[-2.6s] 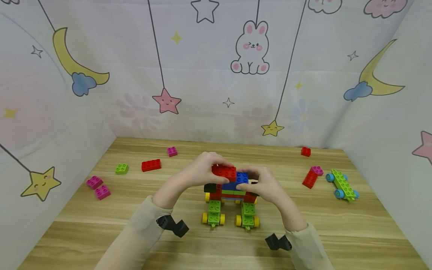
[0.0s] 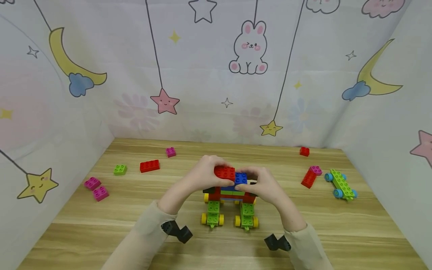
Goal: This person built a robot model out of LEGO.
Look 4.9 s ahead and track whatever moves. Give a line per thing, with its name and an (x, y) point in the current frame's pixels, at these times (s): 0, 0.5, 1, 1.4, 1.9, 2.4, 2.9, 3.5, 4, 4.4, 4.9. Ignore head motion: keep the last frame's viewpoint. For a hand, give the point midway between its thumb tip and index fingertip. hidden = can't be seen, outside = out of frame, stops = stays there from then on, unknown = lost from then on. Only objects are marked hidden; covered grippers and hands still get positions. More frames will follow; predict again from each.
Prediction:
right hand: (231, 177) (231, 178) (242, 174) (274, 170) (298, 171) (304, 177) (302, 179) (298, 178) (299, 177) (297, 178) (295, 177)

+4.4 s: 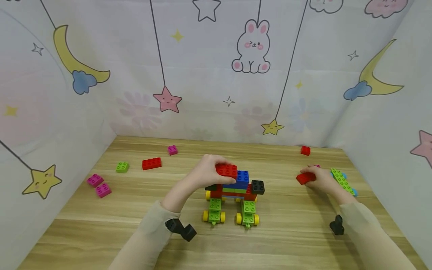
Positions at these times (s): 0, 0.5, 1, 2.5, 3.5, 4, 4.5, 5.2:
red 2x4 brick: (306, 178) (305, 176) (295, 165) (252, 169) stops
right hand: (298, 177) (296, 176) (286, 165) (240, 169) (237, 173) stops

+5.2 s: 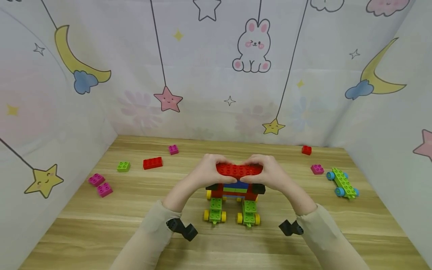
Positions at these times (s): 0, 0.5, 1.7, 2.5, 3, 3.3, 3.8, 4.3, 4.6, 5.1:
left hand: (232, 173) (233, 173) (232, 173) (199, 153) (170, 149) (163, 153) (156, 157) (155, 159) stops

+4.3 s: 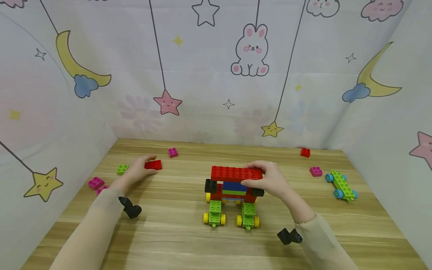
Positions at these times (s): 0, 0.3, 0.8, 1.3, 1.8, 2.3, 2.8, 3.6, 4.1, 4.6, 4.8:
red 2x4 brick: (153, 165) (153, 165) (153, 165) (153, 162) (167, 155) (193, 151) (222, 161) (236, 164) (238, 166) stops
left hand: (155, 162) (155, 163) (154, 163) (154, 161) (167, 154) (194, 152) (223, 161) (232, 163) (230, 165) stops
right hand: (238, 174) (238, 174) (238, 174) (239, 174) (238, 174) (239, 171) (237, 163) (238, 164) (240, 166) stops

